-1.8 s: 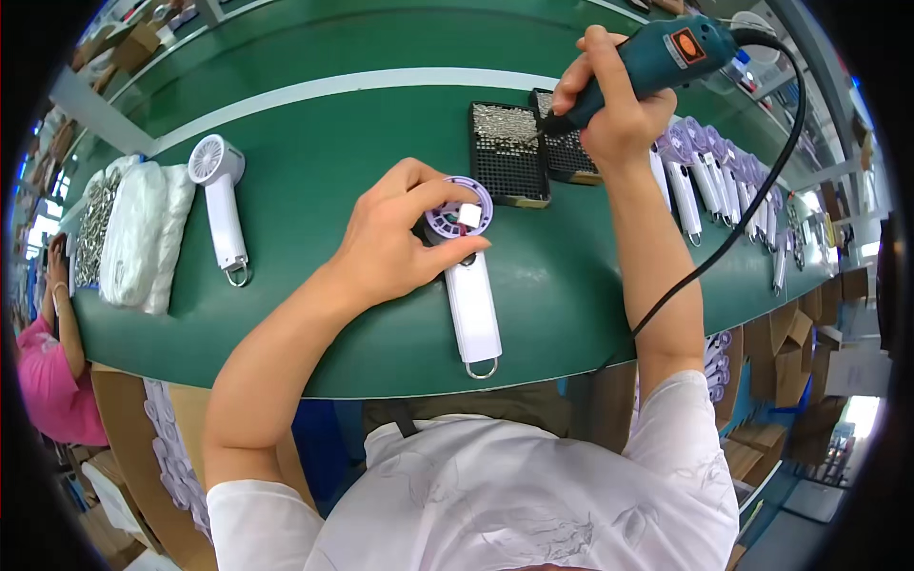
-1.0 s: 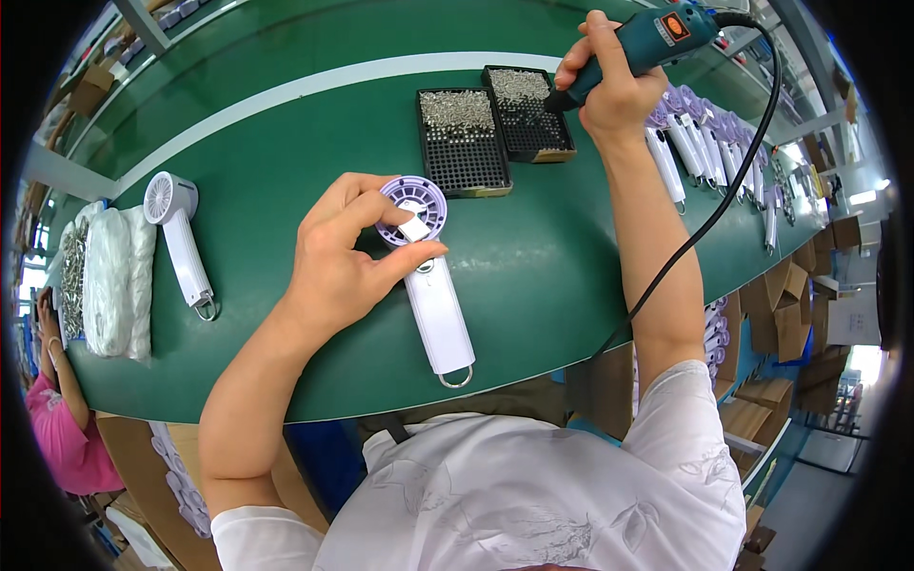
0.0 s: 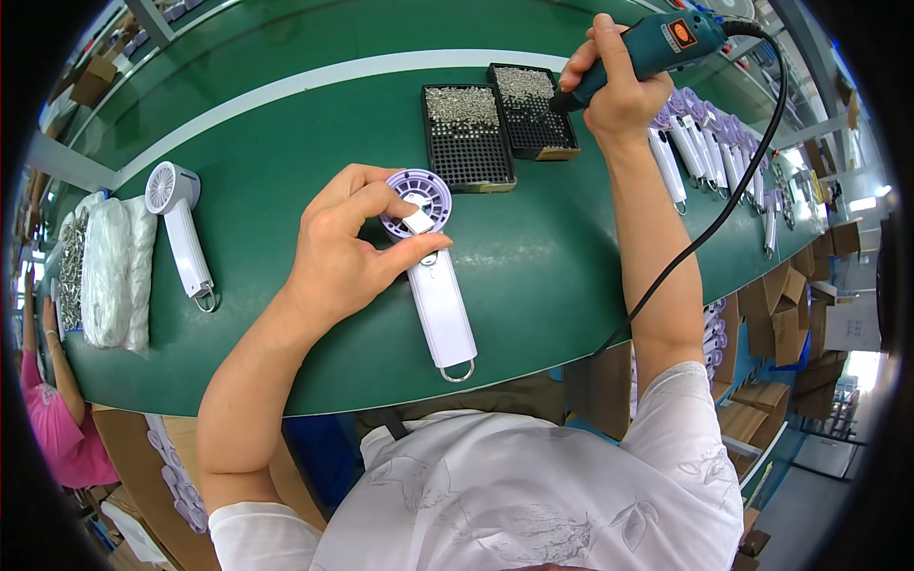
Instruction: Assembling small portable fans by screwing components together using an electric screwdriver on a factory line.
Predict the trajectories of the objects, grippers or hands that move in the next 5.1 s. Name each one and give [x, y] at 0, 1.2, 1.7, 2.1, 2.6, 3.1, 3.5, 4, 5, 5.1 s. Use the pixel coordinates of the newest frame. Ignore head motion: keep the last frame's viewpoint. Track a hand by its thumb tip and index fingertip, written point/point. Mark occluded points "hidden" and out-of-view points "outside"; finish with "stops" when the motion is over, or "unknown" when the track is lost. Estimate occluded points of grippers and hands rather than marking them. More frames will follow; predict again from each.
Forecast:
teal electric screwdriver: [640, 56] [583, 32] [583, 36] [575, 38] [571, 35] [489, 43] [441, 46] [568, 25] [531, 25] [523, 28]
right hand: [602, 23]/[594, 32] outside outside outside outside/[442, 13] [380, 56]/[383, 61] [344, 67]/[358, 83] outside/[513, 4] [470, 15]/[470, 31] [462, 17]/[465, 33]

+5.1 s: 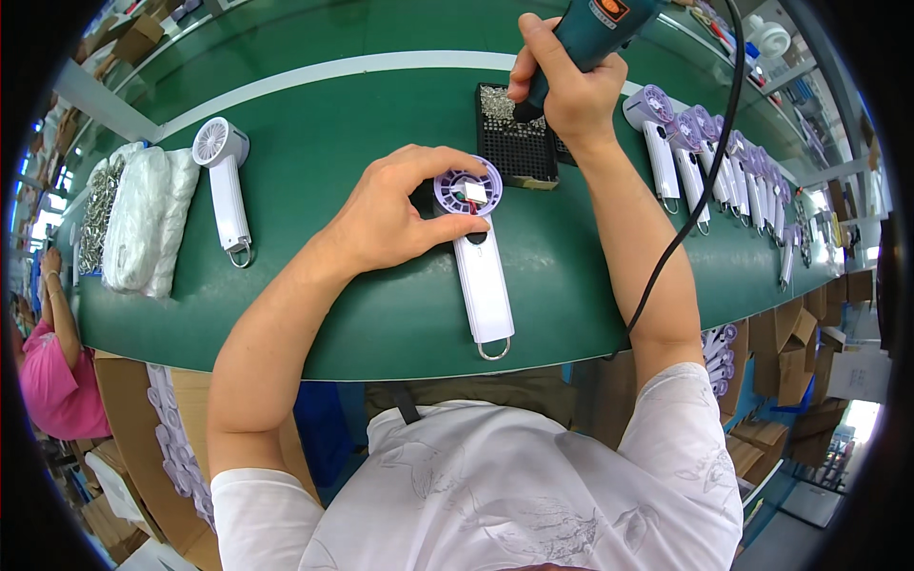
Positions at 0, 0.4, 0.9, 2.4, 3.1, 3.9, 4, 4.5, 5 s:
white and purple handheld fan with open head: [478, 257] [478, 256] [478, 258] [463, 276] [495, 233] [799, 310] [802, 302] [807, 278] [812, 264]
teal electric screwdriver: [580, 43] [592, 46] [651, 61] [568, 77] [491, 285] [773, 298] [777, 291] [783, 278] [787, 272]
left hand: [475, 229]/[478, 171] [475, 227]/[463, 185] [475, 230]/[461, 186] [483, 228]/[468, 188] [478, 212]/[456, 131] [438, 171]/[440, 140] [432, 170]/[435, 143] [419, 167]/[425, 156] [408, 170]/[413, 159]
right hand: [527, 26]/[527, 40] [540, 21]/[539, 34] [608, 2]/[587, 17] [506, 112]/[498, 113] [496, 307]/[530, 262] [763, 307]/[768, 314] [766, 299]/[768, 310] [772, 288]/[775, 295] [777, 269]/[778, 282]

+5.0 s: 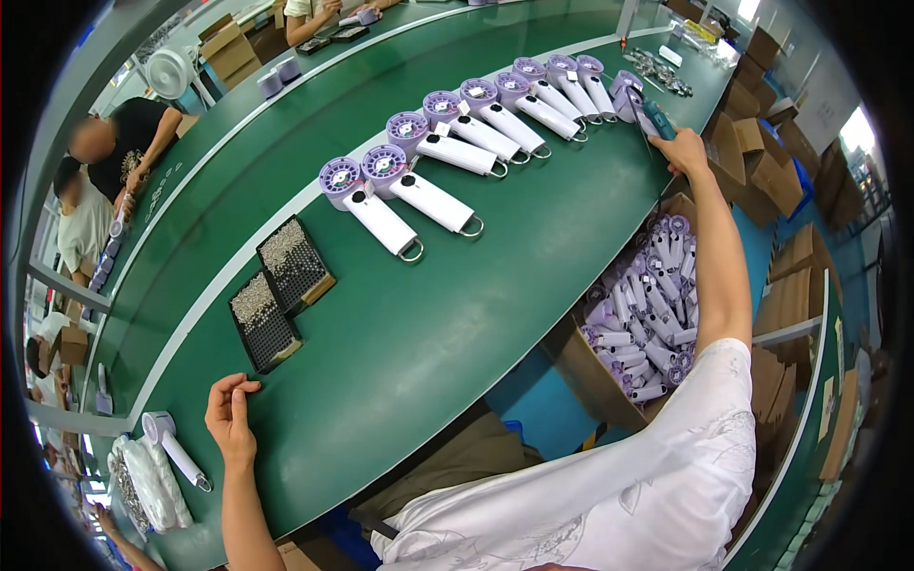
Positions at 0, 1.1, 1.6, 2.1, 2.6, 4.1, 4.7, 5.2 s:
white and purple handheld fan with open head: [637, 113] [618, 101] stops
teal electric screwdriver: [664, 127] [647, 67] [288, 284] [320, 403] [389, 401] [291, 380] stops
black perforated screw tray: [264, 321] [264, 321] [264, 321] [268, 314] [265, 304] [249, 363] [257, 371] [244, 377]
left hand: [238, 389]/[240, 377] [265, 387]/[257, 377] [274, 376]/[261, 365] [309, 333]/[235, 295] [305, 321]/[241, 308] [233, 376]/[233, 360] [209, 365]/[203, 352] [201, 368]/[202, 354]
right hand: [651, 138]/[666, 146] [635, 81]/[646, 89] [315, 253]/[299, 253] [353, 375]/[324, 360] [422, 374]/[367, 384] [261, 397]/[264, 340] [271, 399]/[246, 345] [265, 406]/[235, 347]

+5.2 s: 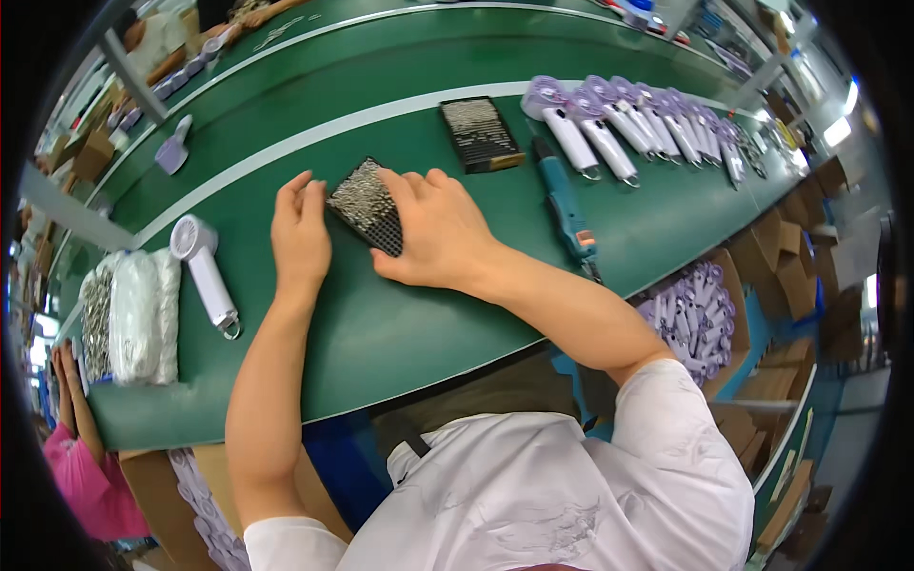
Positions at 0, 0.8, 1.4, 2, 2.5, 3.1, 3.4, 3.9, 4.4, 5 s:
black perforated screw tray: [374, 208] [383, 207] [376, 205] [378, 210] [371, 227] [377, 241] stops
left hand: [314, 182]/[311, 173] [326, 177]/[322, 172] [323, 178]/[320, 174] [323, 173]/[324, 171] [327, 182]/[329, 176] [335, 187]/[338, 175] [337, 187]/[339, 175] [340, 187]/[344, 174] [336, 186]/[337, 174] [333, 186]/[337, 176]
right hand: [386, 248]/[394, 169] [395, 247]/[399, 166] [387, 250]/[390, 170] [389, 250]/[390, 170] [383, 270]/[380, 189] [380, 170]/[388, 145] [383, 161]/[393, 154] [400, 163]/[405, 156] [401, 169]/[411, 165] [370, 198]/[372, 191]

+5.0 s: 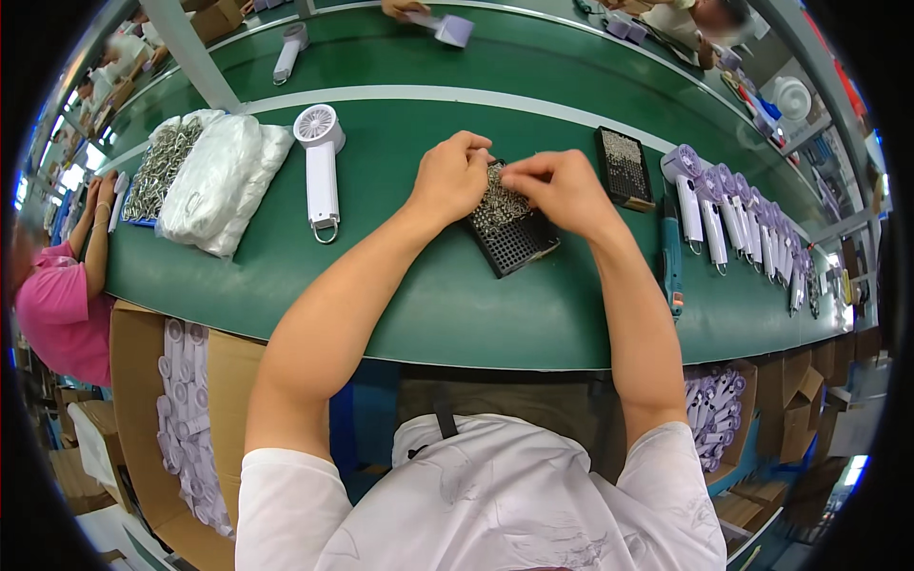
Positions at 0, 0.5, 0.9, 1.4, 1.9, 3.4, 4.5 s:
black perforated screw tray: [507, 221] [507, 221] [507, 221] [507, 221] [507, 221] [509, 187] [515, 178]
left hand: [481, 150]/[484, 143] [487, 151]/[487, 144] [486, 152]/[488, 145] [487, 153]/[487, 146] [487, 153]/[487, 146] [464, 114]/[467, 129] [466, 111]/[469, 132]
right hand: [515, 178]/[515, 172] [541, 147]/[551, 149] [545, 153]/[558, 160] [550, 158]/[563, 163] [552, 162]/[565, 170] [491, 216]/[530, 149] [499, 207]/[535, 135]

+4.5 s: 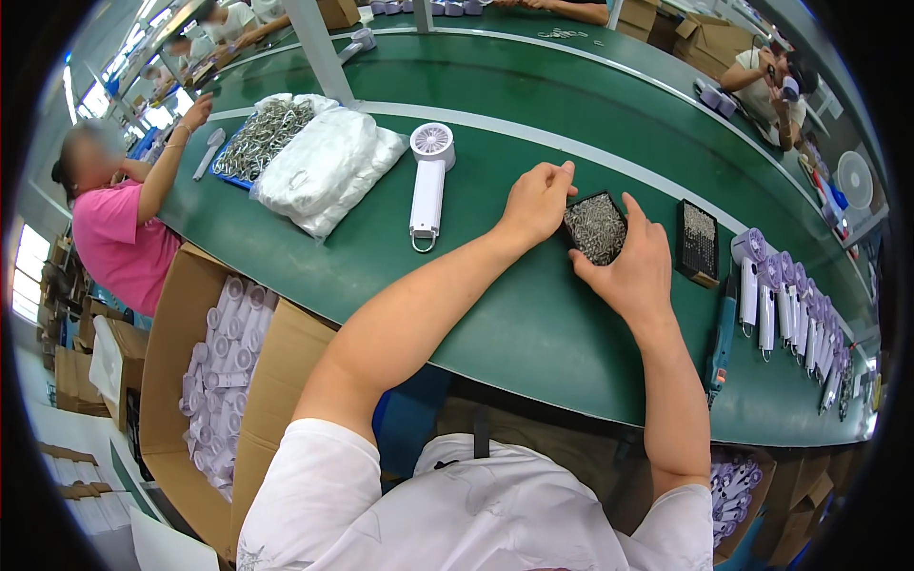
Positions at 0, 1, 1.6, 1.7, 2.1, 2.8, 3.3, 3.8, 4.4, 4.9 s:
black perforated screw tray: [601, 234] [590, 234] [593, 232] [589, 233] [594, 232] [588, 234] [585, 232] [594, 226] [582, 236] [579, 236]

